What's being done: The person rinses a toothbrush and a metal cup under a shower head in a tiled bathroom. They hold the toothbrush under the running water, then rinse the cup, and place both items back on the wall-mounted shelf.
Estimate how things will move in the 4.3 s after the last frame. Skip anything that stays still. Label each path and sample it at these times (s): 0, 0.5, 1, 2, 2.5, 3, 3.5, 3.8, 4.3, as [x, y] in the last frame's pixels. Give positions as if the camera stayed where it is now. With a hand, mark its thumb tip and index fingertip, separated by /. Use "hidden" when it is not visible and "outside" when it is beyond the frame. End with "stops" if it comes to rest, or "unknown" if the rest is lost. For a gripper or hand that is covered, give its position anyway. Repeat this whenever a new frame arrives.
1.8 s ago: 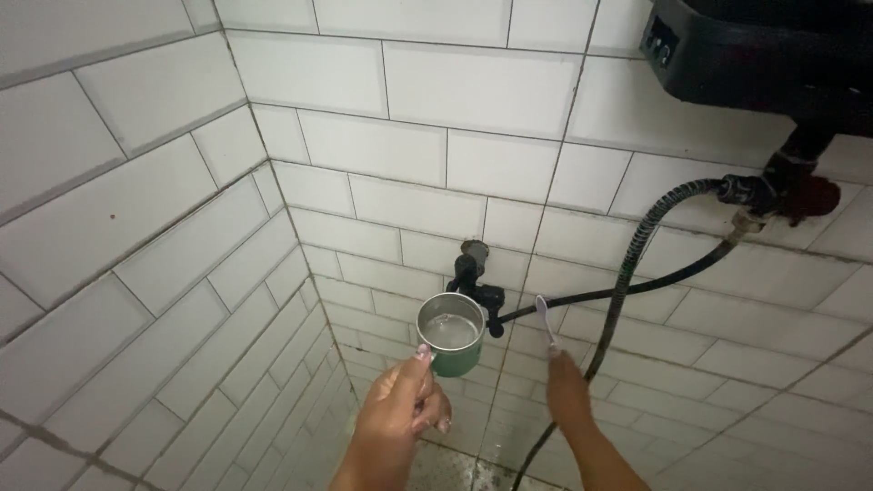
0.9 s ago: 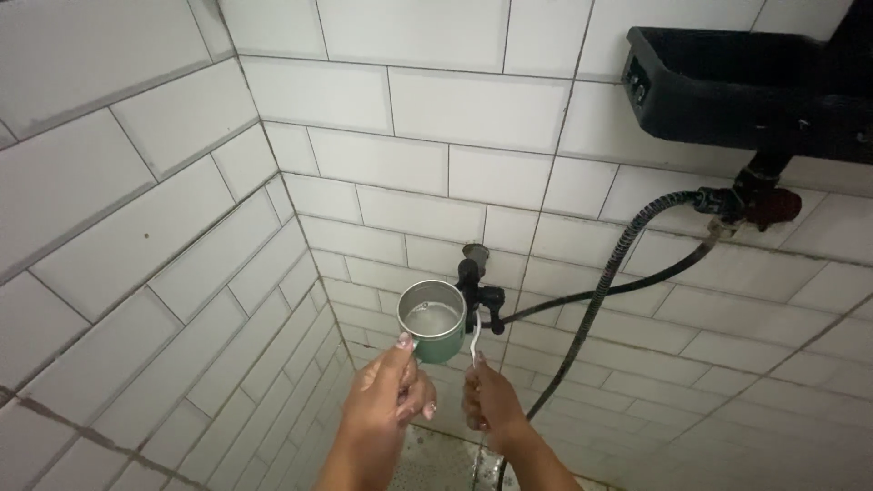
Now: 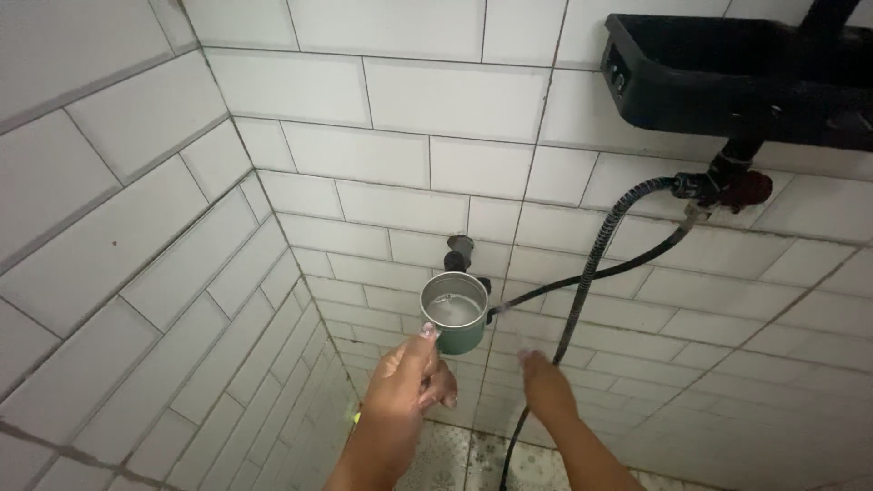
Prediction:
green metal cup: [454, 311] [465, 312] [461, 309] [510, 288] [583, 349] [564, 314] [545, 290] [544, 289] [526, 301]
white and purple toothbrush: [518, 344] [519, 344] [553, 321] [681, 321] [650, 385] [711, 312] [674, 315] [629, 320] [563, 329]
left hand: [419, 329]/[425, 376] [435, 329]/[431, 376] [431, 326]/[428, 372] [474, 305]/[481, 371] [558, 369]/[544, 421] [545, 325]/[539, 378] [524, 306]/[527, 344] [523, 300]/[526, 343] [508, 314]/[508, 350]
right hand: [526, 366]/[525, 352] [525, 357]/[524, 356] [565, 339]/[572, 349] [702, 361]/[689, 377] [683, 401]/[726, 462] [734, 336]/[729, 365] [685, 341]/[692, 346] [642, 339]/[642, 349] [571, 341]/[573, 346]

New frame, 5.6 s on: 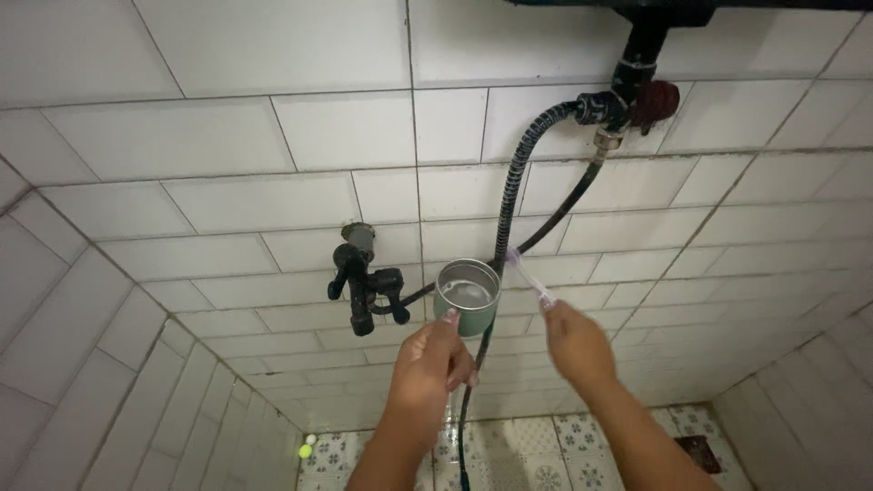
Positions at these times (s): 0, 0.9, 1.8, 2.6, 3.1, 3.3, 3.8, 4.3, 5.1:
green metal cup: [467, 296] [477, 292] [470, 291] [427, 296] [439, 310] [441, 322] [439, 333] [462, 327] [480, 322]
white and purple toothbrush: [542, 292] [578, 264] [633, 230] [483, 323] [508, 291] [503, 289] [514, 280] [514, 289] [537, 291]
left hand: [446, 314]/[453, 357] [457, 311]/[464, 351] [452, 308]/[460, 351] [407, 319]/[412, 360] [419, 331]/[427, 373] [420, 346]/[427, 388] [421, 355]/[427, 399] [446, 350]/[452, 385] [465, 347]/[473, 382]
right hand: [553, 303]/[559, 323] [582, 283]/[585, 310] [639, 251]/[644, 277] [498, 335]/[500, 336] [515, 297]/[524, 311] [512, 302]/[519, 311] [523, 290]/[524, 281] [523, 297]/[526, 295] [547, 302]/[546, 311]

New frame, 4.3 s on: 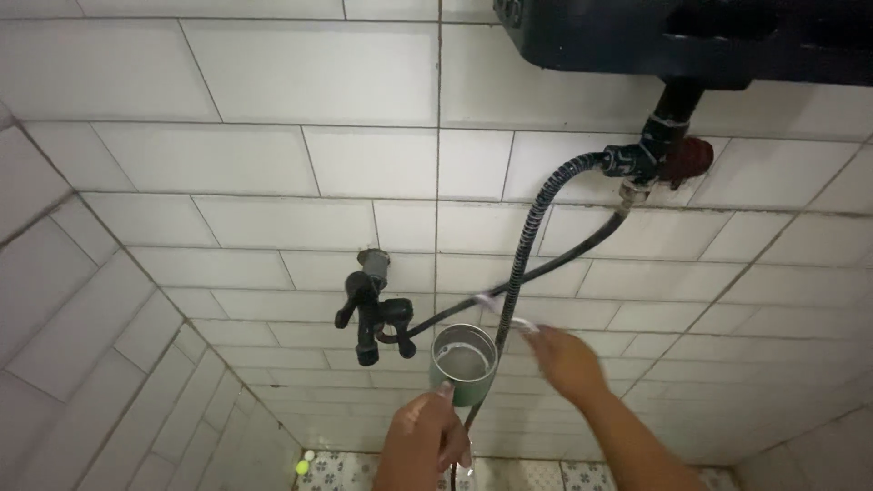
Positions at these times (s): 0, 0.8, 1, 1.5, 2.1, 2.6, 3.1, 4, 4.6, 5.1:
green metal cup: [464, 363] [483, 360] [479, 357] [460, 358] [429, 381] [404, 412] [398, 434] [338, 406] [331, 402] [333, 385]
white and purple toothbrush: [522, 323] [545, 328] [611, 377] [519, 334] [546, 312] [536, 392] [426, 443] [384, 377] [377, 395] [373, 387]
left hand: [446, 385]/[449, 425] [466, 385]/[471, 424] [459, 384]/[463, 425] [439, 386]/[440, 433] [409, 407]/[415, 463] [384, 442]/outside [391, 469]/outside [326, 432]/[334, 473] [319, 431]/[327, 467] [318, 412]/[329, 450]
right hand: [531, 332]/[534, 330] [555, 341]/[554, 350] [622, 379]/[609, 415] [525, 338]/[524, 359] [540, 330]/[520, 350] [545, 406]/[527, 439] [432, 452]/[479, 475] [393, 400]/[382, 424] [391, 412]/[382, 449] [386, 395]/[378, 438]

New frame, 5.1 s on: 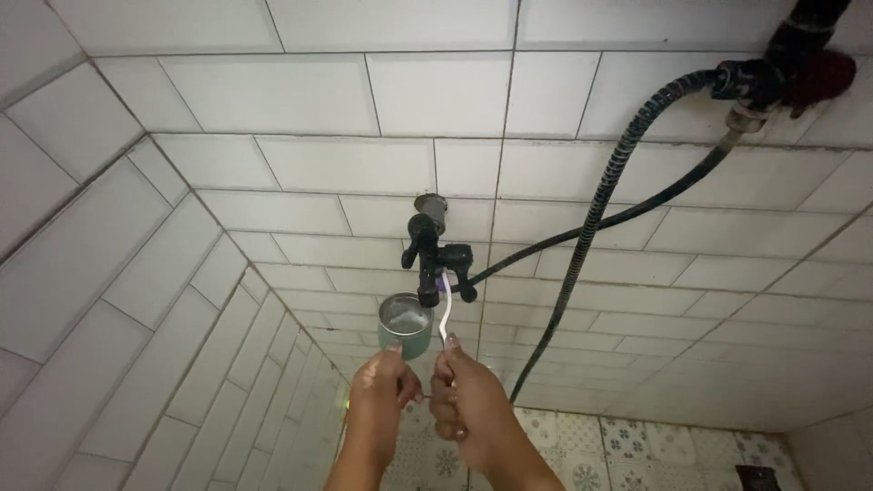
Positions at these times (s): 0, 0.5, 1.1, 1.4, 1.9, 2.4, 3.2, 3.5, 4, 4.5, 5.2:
green metal cup: [405, 325] [409, 326] [394, 331] [380, 335] [381, 330] [379, 356] [391, 332] [384, 319] [400, 325] [378, 327] [360, 332]
white and purple toothbrush: [443, 329] [499, 317] [471, 350] [475, 314] [502, 352] [433, 372] [461, 305] [467, 333] [480, 276] [492, 289] [485, 322]
left hand: [392, 348]/[402, 383] [396, 348]/[405, 384] [382, 358]/[386, 392] [370, 363]/[379, 395] [377, 352]/[383, 392] [376, 387]/[371, 439] [384, 375]/[385, 420] [371, 357]/[381, 400] [391, 360]/[403, 411] [373, 360]/[386, 411] [352, 363]/[374, 412]
right hand: [455, 338]/[449, 374] [502, 344]/[503, 340] [482, 374]/[481, 382] [486, 333]/[488, 333] [520, 382]/[520, 399] [449, 378]/[476, 409] [462, 329]/[464, 352] [466, 366]/[473, 371] [494, 313]/[496, 317] [505, 306]/[509, 328] [504, 337]/[523, 342]

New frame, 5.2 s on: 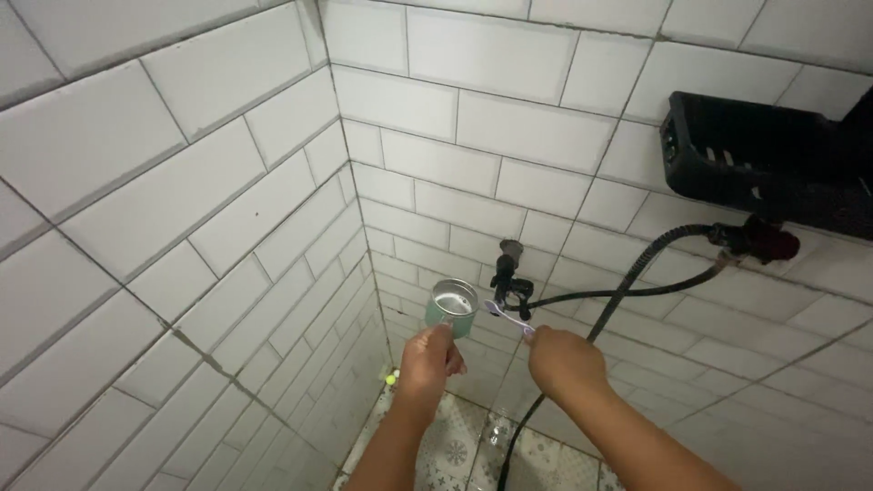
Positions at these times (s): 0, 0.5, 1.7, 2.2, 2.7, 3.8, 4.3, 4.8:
green metal cup: [452, 307] [445, 302] [443, 297] [443, 290] [428, 298] [446, 290] [445, 286] [464, 272]
white and purple toothbrush: [520, 323] [514, 309] [522, 335] [518, 324] [519, 306] [521, 287] [541, 294] [564, 287]
left hand: [444, 322]/[450, 351] [440, 321]/[446, 347] [435, 310]/[434, 341] [433, 306]/[433, 336] [417, 313]/[417, 343] [438, 306]/[438, 338] [437, 300]/[438, 331] [455, 290]/[454, 321]
right hand: [530, 334]/[540, 342] [530, 325]/[536, 335] [528, 331]/[532, 355] [520, 343]/[528, 358] [528, 314]/[535, 323] [539, 310]/[547, 308] [550, 303]/[565, 311] [589, 297]/[595, 321]

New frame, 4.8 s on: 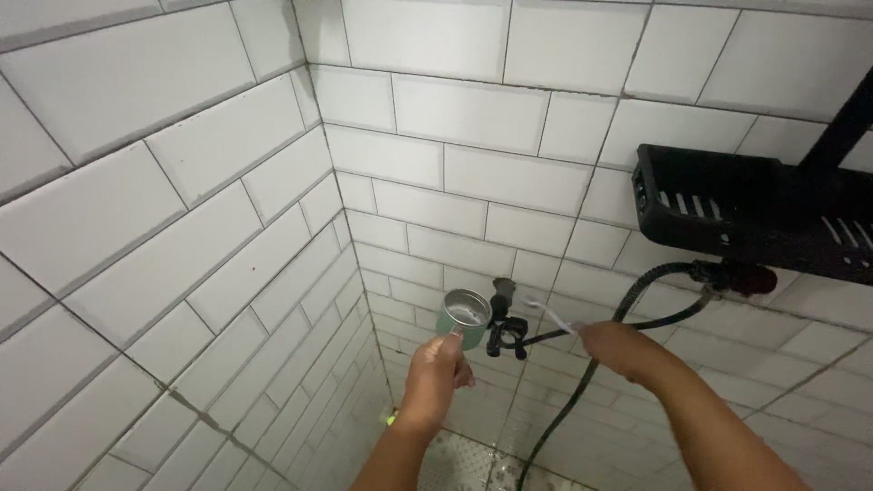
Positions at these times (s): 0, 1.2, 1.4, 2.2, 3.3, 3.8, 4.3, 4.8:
green metal cup: [464, 316] [460, 309] [456, 315] [452, 332] [439, 319] [443, 313] [456, 312] [456, 313]
white and purple toothbrush: [562, 323] [539, 324] [534, 326] [495, 349] [521, 330] [526, 331] [529, 331] [540, 342]
left hand: [456, 334]/[457, 365] [452, 325]/[455, 354] [447, 331]/[449, 357] [448, 356]/[441, 381] [433, 334]/[438, 361] [437, 327]/[436, 356] [448, 321]/[443, 356] [449, 327]/[446, 357]
right hand: [586, 332]/[594, 356] [557, 335]/[565, 343] [552, 331]/[556, 331] [496, 356]/[521, 378] [536, 348]/[543, 353] [535, 342]/[545, 348] [546, 353]/[550, 353] [552, 356]/[555, 351]

